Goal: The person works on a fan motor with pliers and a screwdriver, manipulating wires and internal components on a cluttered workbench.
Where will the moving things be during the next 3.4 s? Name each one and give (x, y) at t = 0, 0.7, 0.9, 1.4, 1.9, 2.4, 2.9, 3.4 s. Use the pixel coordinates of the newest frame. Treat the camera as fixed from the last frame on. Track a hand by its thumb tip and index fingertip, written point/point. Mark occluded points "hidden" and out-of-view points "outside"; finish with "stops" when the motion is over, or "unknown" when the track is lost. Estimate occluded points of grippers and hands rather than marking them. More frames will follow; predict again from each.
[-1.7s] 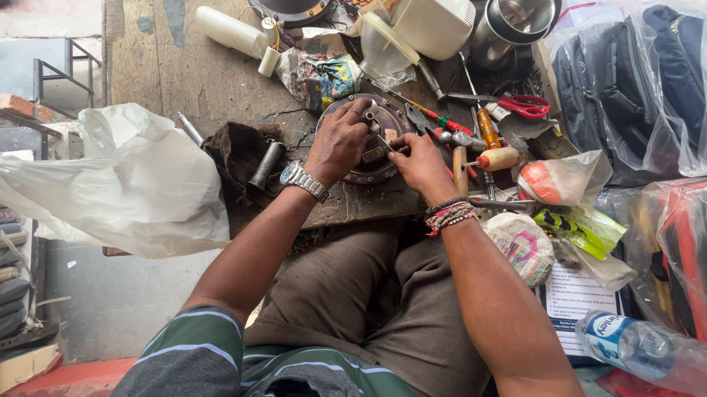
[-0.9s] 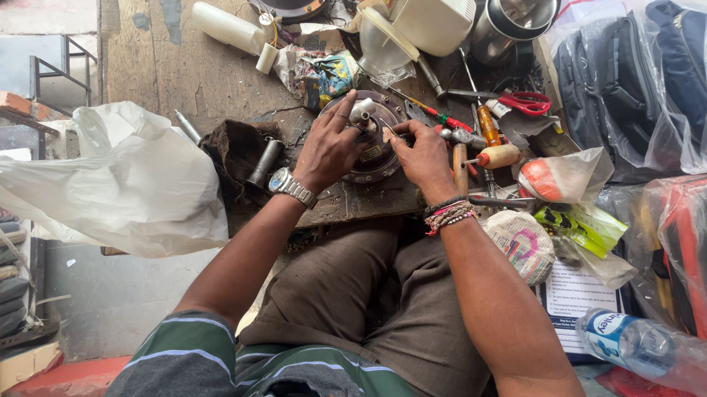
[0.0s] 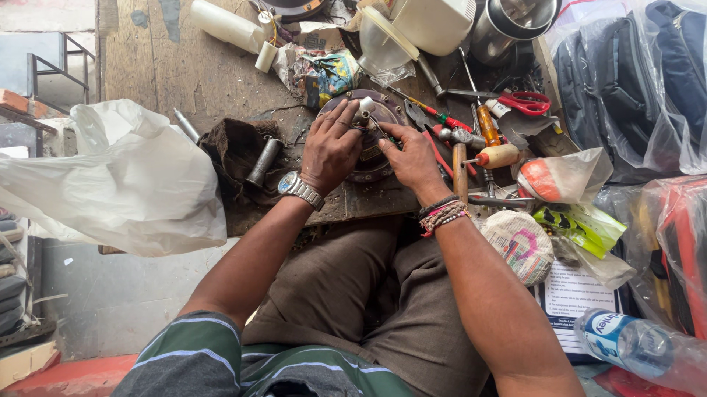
small green-handled screwdriver: (388, 138) (393, 143) (394, 149) (393, 149) (394, 152) (394, 155) (394, 148) (392, 145)
right hand: (380, 142)/(380, 123) (390, 148)/(393, 135) (389, 155)/(393, 145) (390, 153)/(392, 148) (391, 143)/(388, 149) (394, 139)/(393, 154) (390, 148)/(399, 152) (388, 145)/(393, 159)

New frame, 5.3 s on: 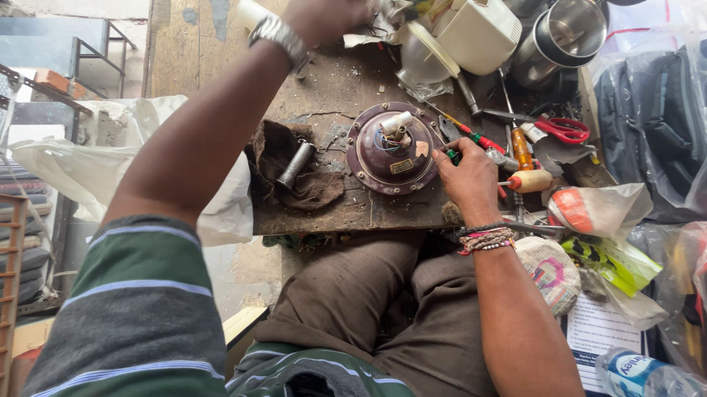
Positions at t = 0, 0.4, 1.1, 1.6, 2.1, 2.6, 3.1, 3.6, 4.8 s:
small green-handled screwdriver: (451, 153) (447, 155) (446, 157) (447, 156) (450, 152) (451, 154) (451, 153) (456, 150) (469, 150)
dirty brown rag: (283, 169) (299, 184) (290, 214) (290, 118) (295, 96) (300, 74) (289, 174) (287, 156) (287, 156)
metal tube socket: (295, 165) (301, 154) (304, 194) hidden hidden hidden (290, 211) stops
white plastic bottle: (252, 14) (252, 14) (252, 14) (252, 14) (252, 14) (252, 14) (252, 14) (270, 19) hidden
left hand: (359, 38)/(346, 30) (298, 174)/(285, 142) (290, 192)/(290, 188) (269, 79)/(273, 66) unknown
right hand: (434, 152)/(450, 153) (429, 155)/(446, 154) (427, 156)/(443, 155) (431, 156)/(447, 153) (434, 156)/(449, 154) (434, 156)/(450, 152) (435, 154)/(449, 152) (441, 149)/(455, 147) (452, 150)/(468, 146)

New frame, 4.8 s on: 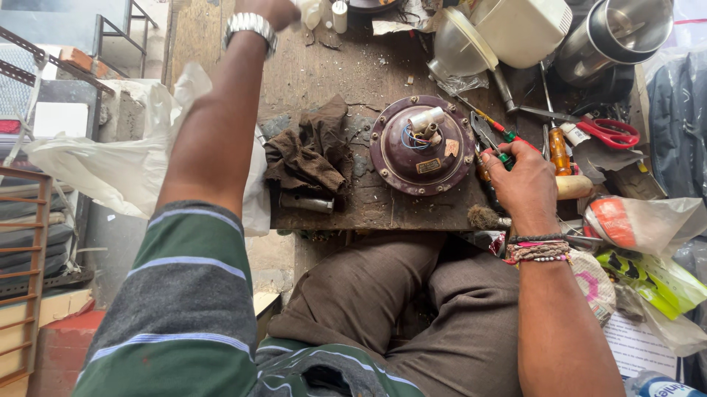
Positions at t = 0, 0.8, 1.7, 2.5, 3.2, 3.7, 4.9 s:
maroon fan motor: (423, 144) (423, 146) (389, 280) (434, 198) (448, 187) stops
small green-handled screwdriver: (503, 158) hidden (431, 224) (488, 170) (553, 144) (566, 146) (538, 147)
clear plastic container with cream rim: (463, 44) (463, 44) (463, 44) (463, 44) (493, 61) (511, 62) hidden
right hand: (483, 156)/(501, 153) (472, 144)/(469, 149) (417, 230)/(434, 228) (483, 167)/(497, 171) (541, 133)/(544, 143) (552, 135)/(551, 148) (523, 139)/(533, 149)

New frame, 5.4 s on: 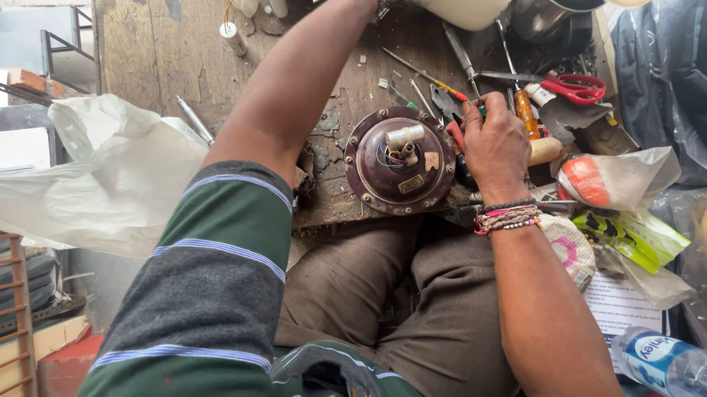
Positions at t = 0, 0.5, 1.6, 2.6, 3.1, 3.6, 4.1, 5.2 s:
small green-handled screwdriver: (481, 105) (481, 102) (488, 109) (648, 181) outside outside hidden (639, 136)
dirty brown rag: (303, 171) (303, 171) (261, 130) stops
orange item in clear plastic bag: (602, 181) (602, 181) (602, 181) (602, 181) outside (706, 300) stops
left hand: (420, 13)/(416, 4) outside (265, 139)/(262, 133) (282, 112)/(272, 122) (281, 112)/(271, 122) (285, 110)/(274, 120) stops
right hand: (466, 102)/(479, 110) (468, 97)/(479, 102) (471, 104)/(474, 111) (617, 172)/(640, 172) outside outside (605, 105)/(640, 104) (597, 145)/(635, 127)

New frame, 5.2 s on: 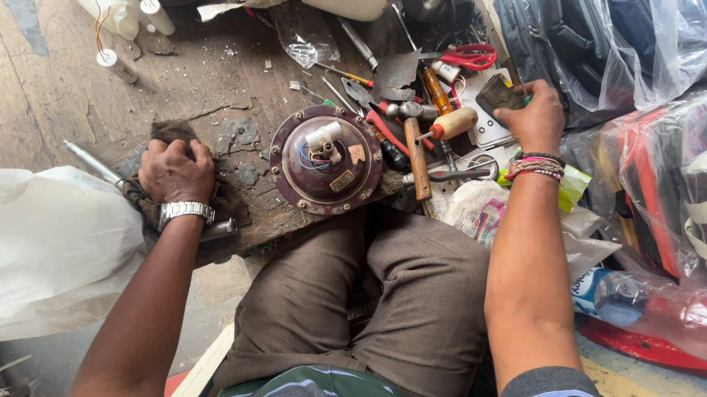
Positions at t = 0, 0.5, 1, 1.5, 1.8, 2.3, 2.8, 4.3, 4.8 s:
small green-handled screwdriver: (527, 99) (526, 97) (472, 82) (406, 87) (451, 95) (521, 106) (526, 127) (485, 76) (460, 80)
small olive box with yellow latch: (499, 96) (508, 87) (445, 65) (387, 71) (360, 80) stops
red-handled scissors: (466, 56) (466, 56) (466, 56) (466, 56) (466, 56) (466, 56) (466, 56) (452, 55) (413, 53)
stack of white cards: (486, 112) (486, 112) (486, 112) (486, 112) (486, 112) (486, 112) (486, 112) (500, 104) (499, 100)
right hand: (497, 114)/(522, 92) (499, 105)/(526, 91) (437, 93)/(464, 70) (386, 95)/(404, 77) (356, 101)/(375, 82) (497, 114)/(508, 105) (501, 142)/(514, 138) (475, 82)/(481, 43) (456, 85)/(460, 51)

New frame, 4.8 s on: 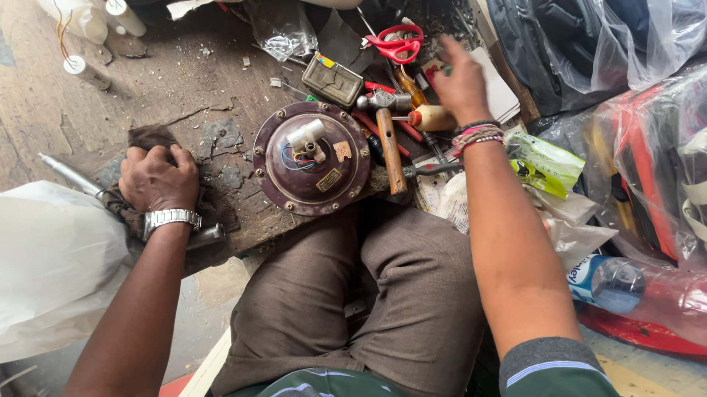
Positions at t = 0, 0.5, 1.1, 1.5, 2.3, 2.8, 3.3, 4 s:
small green-handled screwdriver: (446, 69) (501, 91) (505, 84) (520, 69) (504, 81) (562, 74) (541, 73) (481, 70)
stack of white cards: (486, 88) (468, 95) (467, 98) (474, 79) (469, 80) (519, 64) (513, 63) (473, 41)
right hand: (442, 75)/(445, 40) (472, 101)/(505, 77) (478, 99)/(502, 82) (493, 72)/(508, 62) (489, 83)/(505, 66) (541, 72)/(553, 57) (529, 71)/(534, 57) (478, 63)/(486, 55)

